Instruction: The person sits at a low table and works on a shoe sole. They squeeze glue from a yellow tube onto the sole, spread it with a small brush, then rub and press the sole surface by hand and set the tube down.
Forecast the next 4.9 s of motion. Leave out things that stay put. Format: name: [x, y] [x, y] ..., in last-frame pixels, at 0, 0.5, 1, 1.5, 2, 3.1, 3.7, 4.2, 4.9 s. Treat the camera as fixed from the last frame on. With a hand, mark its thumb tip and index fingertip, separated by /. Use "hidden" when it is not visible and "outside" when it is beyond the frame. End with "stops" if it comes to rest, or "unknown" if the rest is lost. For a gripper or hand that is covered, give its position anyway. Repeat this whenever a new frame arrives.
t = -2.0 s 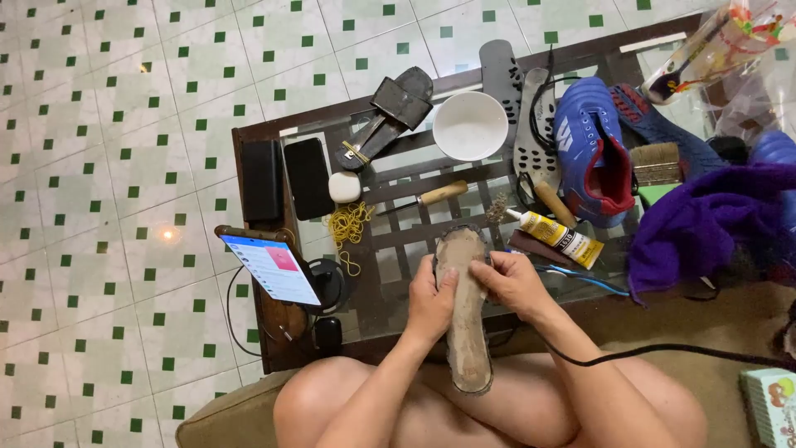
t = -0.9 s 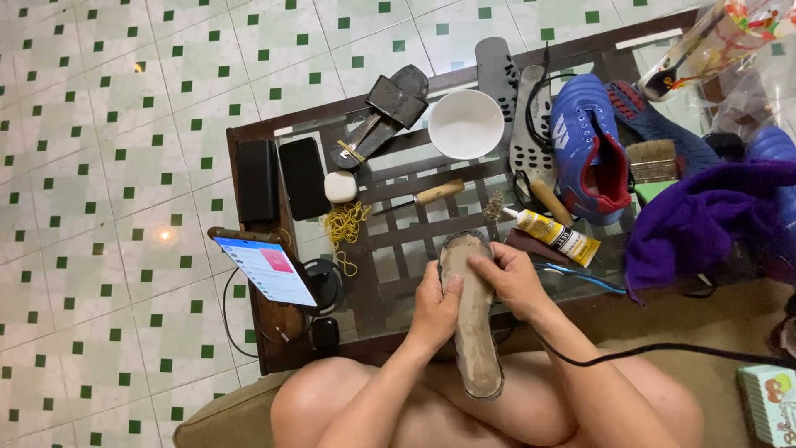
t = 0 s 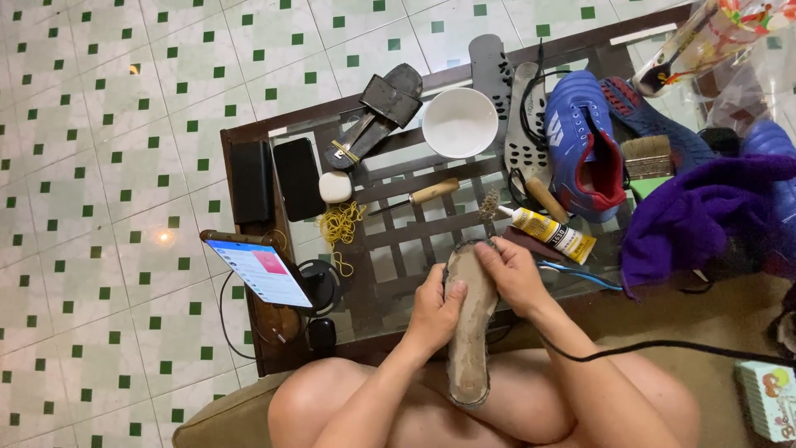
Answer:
tan shoe sole with dark edge: [470, 320] [465, 317] [459, 305] [458, 306] [462, 311] [447, 293] [443, 290] [436, 291] [434, 292]
yellow glue tube: [551, 233] [551, 233] [551, 233] [551, 233] [551, 233] [551, 233] [551, 233] [548, 230] [452, 278]
small white glue cap: [504, 209] [504, 209] [504, 209] [504, 209] [504, 209] [504, 209] [504, 209] [510, 205] [473, 264]
left hand: [461, 281]/[464, 275] [456, 278]/[458, 270] [440, 265]/[449, 259] [441, 265]/[448, 256] [449, 268]/[453, 263] [429, 259]/[433, 252] [426, 260]/[422, 256] [425, 279]/[382, 253] [446, 299]/[452, 255]
right hand: [481, 244]/[481, 265] [469, 252]/[472, 259] [491, 237]/[478, 239] [459, 273]/[477, 279] [465, 263]/[481, 275] [494, 252]/[486, 250] [500, 240]/[502, 239] [535, 235]/[536, 212] [474, 254]/[476, 269]

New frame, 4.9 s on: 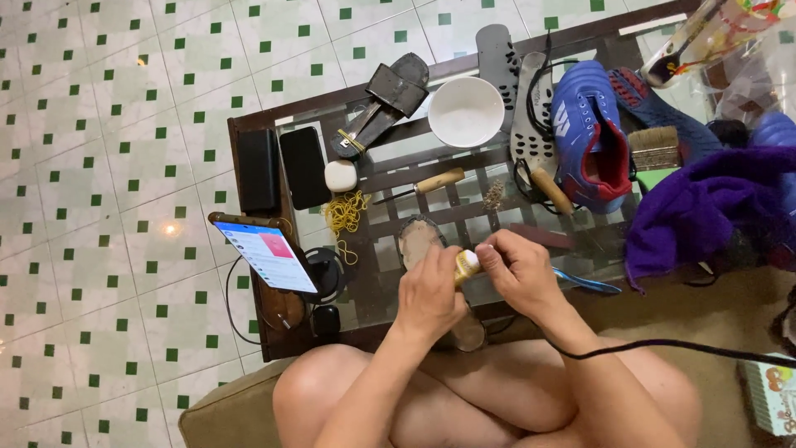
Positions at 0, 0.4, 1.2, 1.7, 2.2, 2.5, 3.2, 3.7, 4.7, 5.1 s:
tan shoe sole with dark edge: [438, 281] [438, 281] [438, 281] [437, 281] [432, 266] [425, 274] [431, 276] stops
yellow glue tube: [458, 269] [447, 284] [454, 273] [488, 241] [533, 211] [529, 234] [513, 250] [510, 252] [504, 260] [505, 260]
small white glue cap: [479, 255] [489, 257] [534, 221] stops
left hand: [450, 291]/[458, 247] [463, 298]/[451, 279] [432, 253]/[431, 251] [428, 273]/[393, 257] [437, 275]/[407, 247] [434, 284]/[422, 258] [434, 301]/[442, 267] [435, 298]/[444, 280] [438, 299]/[445, 264] [438, 299]/[445, 263]
right hand: [480, 246]/[481, 261] [481, 260]/[486, 264] [483, 250]/[475, 230] [494, 263]/[485, 230] [521, 213]/[525, 210] [505, 246]/[508, 241] [490, 272]/[495, 259] [486, 277]/[489, 263] [478, 280]/[488, 256] [478, 279]/[488, 255]

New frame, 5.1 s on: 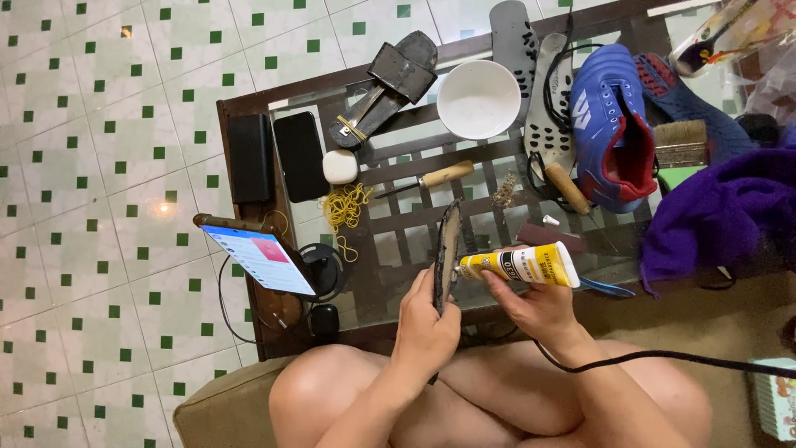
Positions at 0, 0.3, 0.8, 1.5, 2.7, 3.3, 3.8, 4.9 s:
tan shoe sole with dark edge: [444, 281] [445, 281] [445, 281] [446, 281] [441, 280] [438, 279] [440, 280] [429, 272]
yellow glue tube: [519, 264] [520, 264] [522, 262] [520, 268] [515, 276] [517, 277] [518, 271] [604, 239]
left hand: [445, 303]/[454, 264] [446, 303]/[455, 264] [446, 303]/[452, 263] [447, 303]/[454, 264] [444, 301]/[452, 276] [442, 299]/[450, 280] [445, 300]/[452, 280] [448, 285]/[453, 261]
right hand: [488, 280]/[500, 256] [490, 281]/[503, 256] [491, 276]/[503, 255] [489, 277]/[502, 255] [485, 291]/[494, 266] [485, 290]/[495, 268] [486, 284]/[494, 265] [602, 231]/[591, 239]

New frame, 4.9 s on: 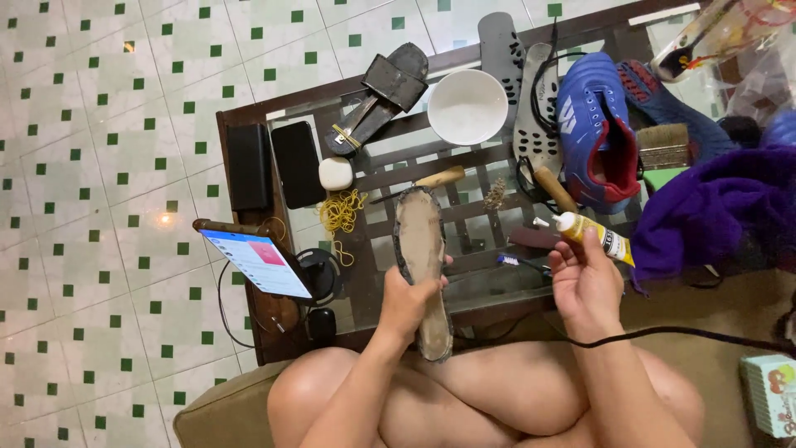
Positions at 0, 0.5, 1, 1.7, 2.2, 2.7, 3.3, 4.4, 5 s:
tan shoe sole with dark edge: [424, 271] [434, 268] [448, 283] [453, 285] [456, 285] [454, 282] [459, 287] [422, 264] [422, 262]
left hand: [442, 283]/[448, 260] [452, 285]/[455, 261] [461, 299]/[461, 271] [468, 305]/[469, 279] [470, 303]/[473, 278] [494, 293]/[473, 282] [491, 297]/[480, 292] [433, 268]/[390, 234] [420, 242]/[425, 221]
right hand: [594, 230]/[584, 239] [586, 250]/[584, 256] [484, 262]/[476, 279] [464, 272]/[479, 286] [472, 280]/[482, 289] [476, 276]/[483, 283] [478, 265]/[482, 279] [559, 247]/[561, 226] [561, 245]/[565, 225]

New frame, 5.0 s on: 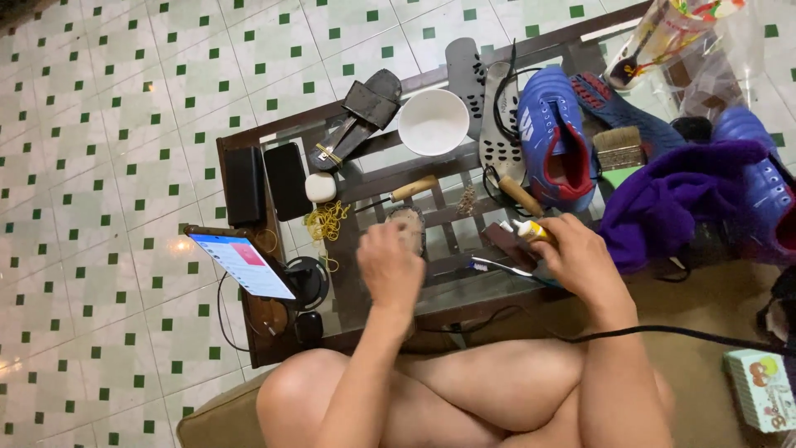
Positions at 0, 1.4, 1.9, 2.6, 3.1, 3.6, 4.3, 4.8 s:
tan shoe sole with dark edge: [403, 268] [403, 265] [414, 273] [424, 270] [435, 276] [438, 284] [422, 285] [422, 286]
yellow glue tube: [547, 238] [549, 233] [532, 247] [502, 236] [485, 239] [482, 240] [495, 245] [490, 249]
left hand: [402, 248]/[404, 229] [433, 255]/[377, 233] [411, 256]/[393, 239] [416, 257]/[407, 248] [426, 261]/[409, 254] [434, 251]/[393, 232] [410, 244]/[431, 242] [411, 240]/[434, 244]
right hand: [535, 247]/[539, 229] [537, 237]/[541, 220] [529, 221]/[534, 190] [516, 255]/[499, 199] [458, 261]/[475, 219] [455, 259]/[469, 221] [478, 256]/[468, 244] [468, 265]/[469, 252]

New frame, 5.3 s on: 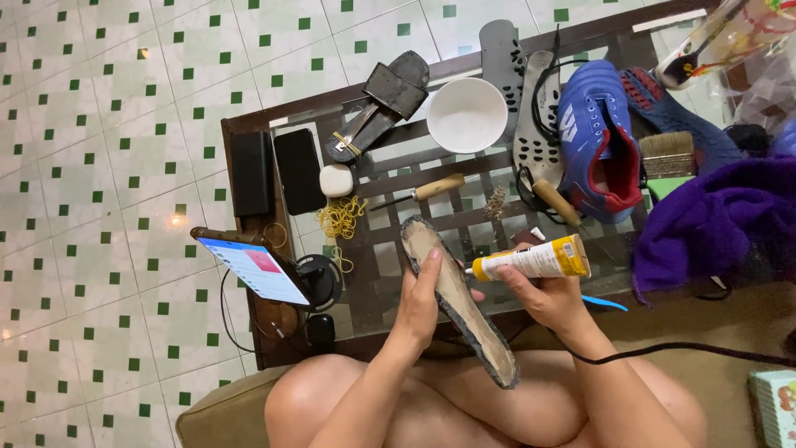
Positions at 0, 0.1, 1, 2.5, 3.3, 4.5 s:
tan shoe sole with dark edge: [455, 301] [455, 301] [458, 306] [459, 306] [456, 300] [425, 275]
yellow glue tube: [531, 261] [532, 262] [531, 272] [526, 279] [527, 274] [619, 227]
left hand: [442, 247]/[459, 252] [432, 254]/[444, 247] [439, 252]/[458, 261] [444, 254]/[453, 248] [440, 251]/[451, 239] [415, 238]/[389, 229]
right hand: [502, 276]/[509, 261] [500, 278]/[510, 261] [498, 292]/[504, 278] [495, 292]/[500, 281] [494, 291]/[501, 280] [623, 215]/[608, 223]

